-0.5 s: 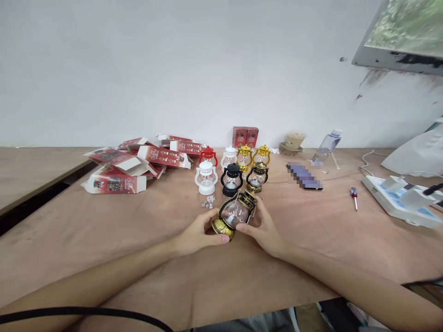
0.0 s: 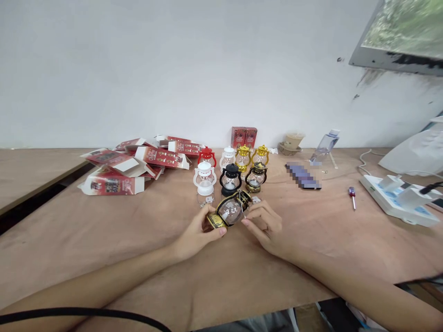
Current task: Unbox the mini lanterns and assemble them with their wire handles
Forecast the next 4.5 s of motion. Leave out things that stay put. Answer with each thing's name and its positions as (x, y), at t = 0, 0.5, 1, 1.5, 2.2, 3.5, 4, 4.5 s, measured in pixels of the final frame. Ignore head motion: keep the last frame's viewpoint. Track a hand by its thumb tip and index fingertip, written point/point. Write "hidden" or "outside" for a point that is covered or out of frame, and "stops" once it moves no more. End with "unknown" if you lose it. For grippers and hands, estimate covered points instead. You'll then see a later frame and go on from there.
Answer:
bronze mini lantern: (229, 211) (228, 212) (226, 211) (227, 216) (229, 220) stops
thin wire handle: (243, 208) (252, 207) (253, 208) (288, 194) hidden (287, 200) hidden hidden
left hand: (229, 228)/(218, 219) (216, 213)/(215, 216) (216, 210)/(214, 214) (213, 209)/(212, 214) (217, 213)/(214, 216) stops
right hand: (249, 220)/(248, 222) (248, 200)/(252, 211) (258, 195)/(257, 206) (280, 189)/(283, 193) (261, 204)/(261, 206) (251, 210)/(252, 210) (255, 198)/(253, 200) (266, 202)/(263, 204)

